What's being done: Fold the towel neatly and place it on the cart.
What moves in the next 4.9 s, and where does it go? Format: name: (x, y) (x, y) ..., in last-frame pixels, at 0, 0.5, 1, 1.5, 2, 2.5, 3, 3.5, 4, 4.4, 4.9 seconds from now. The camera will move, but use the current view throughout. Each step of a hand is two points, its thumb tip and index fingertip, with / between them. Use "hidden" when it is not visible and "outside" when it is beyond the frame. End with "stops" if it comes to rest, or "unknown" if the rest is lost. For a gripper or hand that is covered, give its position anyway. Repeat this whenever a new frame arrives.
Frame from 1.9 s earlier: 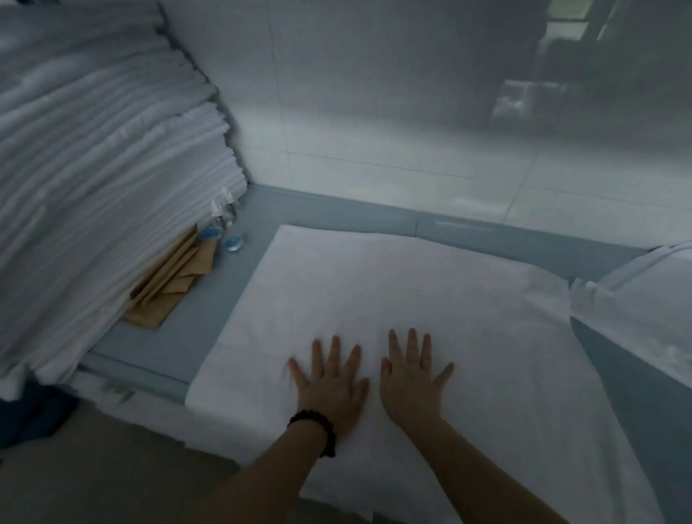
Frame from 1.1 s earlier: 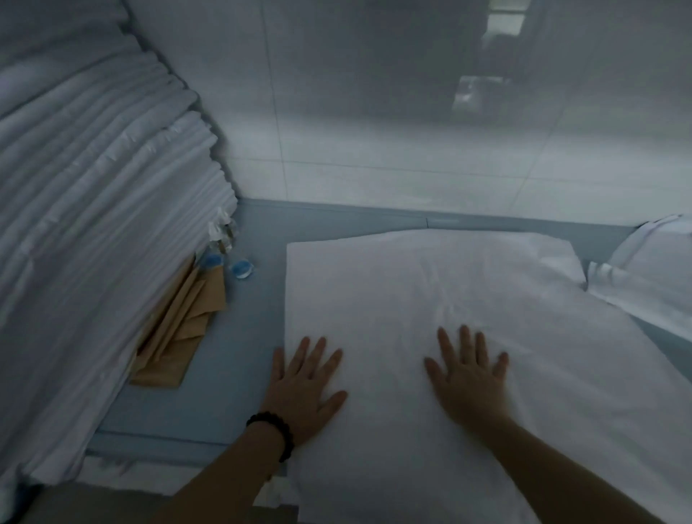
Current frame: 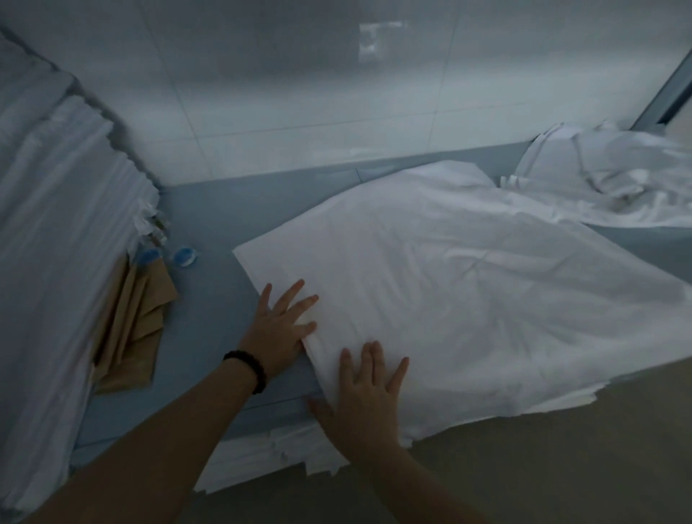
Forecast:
white towel: (454, 297) (494, 292) (585, 301) outside outside hidden outside outside (607, 475) (412, 294) (369, 290)
left hand: (295, 337)/(305, 334) (347, 322)/(352, 313) (392, 293)/(401, 298) (637, 222)/(638, 229) outside unknown
right hand: (308, 392)/(348, 344) (396, 394)/(396, 375) (562, 393)/(567, 361) outside outside unknown

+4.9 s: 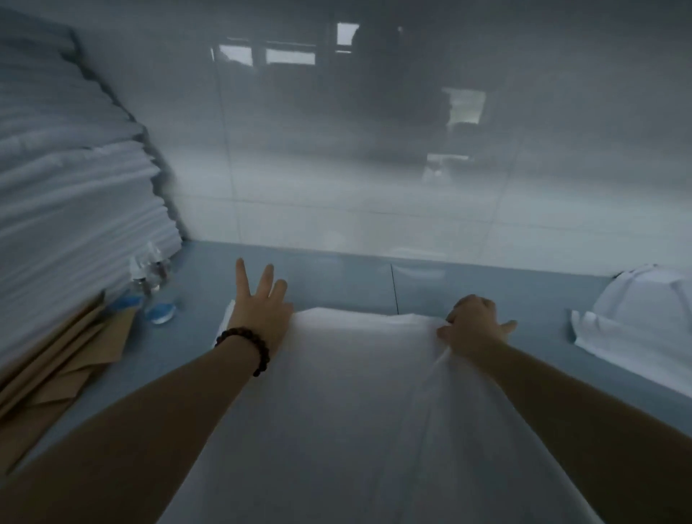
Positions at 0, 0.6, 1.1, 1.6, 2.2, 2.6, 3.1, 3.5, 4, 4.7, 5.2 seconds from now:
white towel: (368, 421) (353, 470) (371, 519) (351, 458) (344, 434) (368, 439) (417, 417) (454, 390) (449, 395) (451, 421) (452, 439)
left hand: (279, 312)/(282, 304) (375, 407)/(348, 359) (329, 512)/(294, 444) (319, 397)/(294, 358) (349, 371)/(338, 360) (410, 396)/(370, 358) (552, 235)/(463, 232) (558, 343)/(517, 322) (583, 405)/(529, 357) (512, 416)/(459, 369) (509, 411)/(477, 363)
right hand: (442, 330)/(445, 321) (403, 366)/(422, 328) (413, 520)/(424, 447) (376, 404)/(392, 364) (407, 376)/(409, 319) outside/(460, 392) (569, 310)/(567, 317) (638, 295)/(633, 297) (610, 323)/(622, 285) (541, 422)/(527, 375) (564, 451)/(537, 399)

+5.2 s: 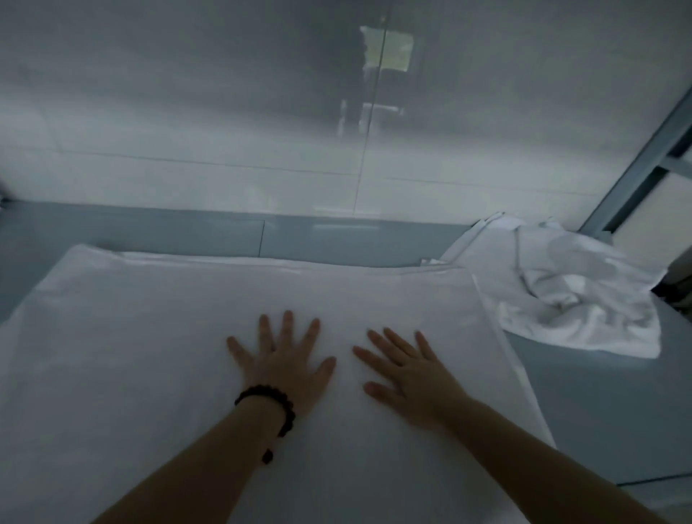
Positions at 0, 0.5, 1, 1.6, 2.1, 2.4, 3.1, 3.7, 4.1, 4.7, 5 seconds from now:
white towel: (276, 384) (286, 368) (272, 376) (211, 383) (186, 372) (146, 366) (133, 366) (191, 422) (219, 423) (243, 417) (234, 398)
left hand: (332, 352)/(314, 313) (297, 323)/(275, 289) (272, 317)/(268, 289) (87, 288)/(89, 288) (54, 272)/(68, 261) (29, 276)/(40, 266) (50, 338)/(29, 303) (86, 424)/(76, 364) (180, 438)/(165, 385) (173, 437)/(156, 383) (174, 398)/(154, 353)
right hand: (367, 381)/(358, 339) (363, 319)/(359, 292) (278, 308)/(283, 283) (175, 333)/(191, 298) (113, 308)/(117, 279) outside (49, 325)/(46, 297) (164, 373)/(176, 332) (183, 450)/(199, 393) (307, 469)/(328, 406) (296, 417)/(314, 362)

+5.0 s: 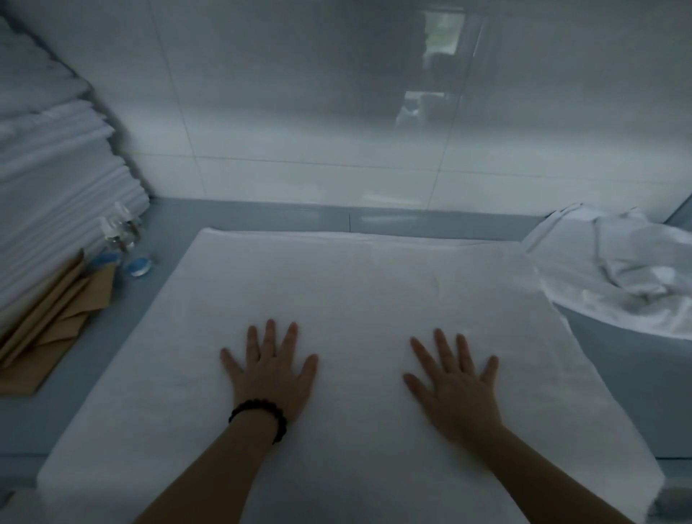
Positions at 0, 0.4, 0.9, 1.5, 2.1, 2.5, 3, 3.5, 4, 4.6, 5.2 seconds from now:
white towel: (357, 357) (348, 338) (338, 351) (353, 356) (356, 355) (342, 357) (337, 357) (348, 343) (347, 335) (353, 347) (346, 353)
left hand: (313, 353)/(291, 318) (311, 312)/(292, 286) (375, 364)/(354, 324) (426, 401)/(404, 351) (183, 395)/(153, 360) (285, 375)/(285, 342) (224, 400)/(215, 354) (303, 369)/(287, 329) (293, 363)/(285, 330) (262, 511)/(242, 407) outside/(204, 465)
right hand: (409, 374)/(419, 333) (394, 328)/(402, 298) (418, 351)/(426, 318) (459, 390)/(464, 355) (476, 386)/(481, 351) (296, 372)/(300, 339) (324, 386)/(338, 348) (378, 356)/(391, 324) (489, 389)/(499, 358) (453, 505)/(467, 417) (537, 519)/(494, 464)

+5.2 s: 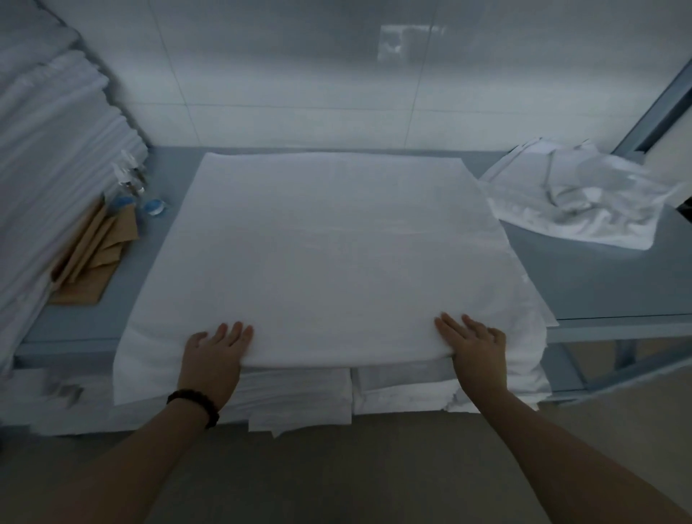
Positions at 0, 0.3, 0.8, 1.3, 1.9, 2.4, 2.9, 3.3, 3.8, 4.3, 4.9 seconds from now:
white towel: (335, 259) (334, 264) (342, 278) (394, 313) (384, 299) (355, 293) (349, 292) (345, 286) (348, 283) (346, 275) (346, 275)
left hand: (210, 381)/(237, 341) (201, 382)/(228, 355) (171, 390)/(198, 366) (138, 407)/(171, 380) (216, 278)/(205, 279) (245, 245)/(239, 241) (236, 236)/(234, 245) (235, 223)/(234, 229) (317, 242)/(302, 222) (381, 297)/(355, 272) (382, 292)/(357, 263)
right hand: (469, 357)/(443, 328) (477, 362)/(454, 340) (520, 373)/(505, 338) (637, 360)/(606, 332) (538, 251)/(534, 253) (437, 237)/(437, 231) (434, 222)/(436, 224) (432, 216)/(434, 218) (374, 252)/(374, 238) (399, 290)/(397, 267) (430, 293)/(435, 264)

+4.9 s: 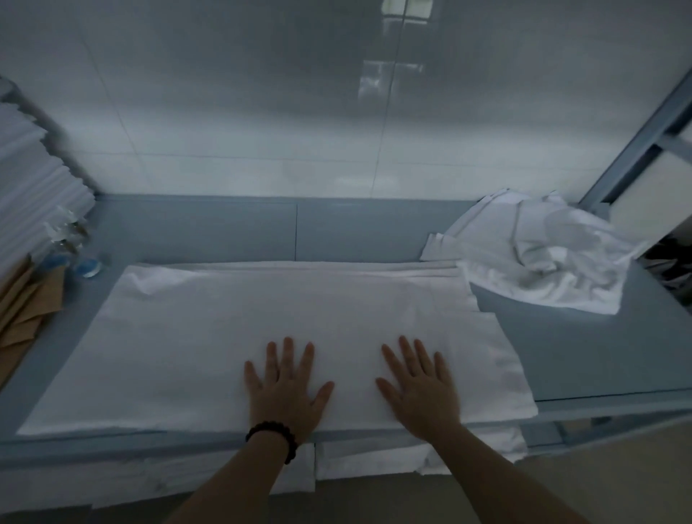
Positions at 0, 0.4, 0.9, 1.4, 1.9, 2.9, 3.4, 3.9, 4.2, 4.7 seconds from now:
left hand: (328, 380)/(305, 340) (327, 369)/(305, 343) (347, 333)/(336, 305) (362, 316)/(355, 292) (313, 290)/(294, 269) (166, 312)/(164, 285) (217, 362)/(216, 321) (195, 406)/(189, 361) (171, 398)/(161, 356) (185, 368)/(180, 339)
right hand: (383, 378)/(390, 341) (449, 358)/(464, 336) (408, 326)/(410, 303) (361, 309)/(358, 288) (390, 286)/(395, 266) (230, 320)/(242, 293) (235, 320)/(242, 294) (236, 320)/(254, 295) (203, 369)/(229, 336) (193, 363)/(209, 331)

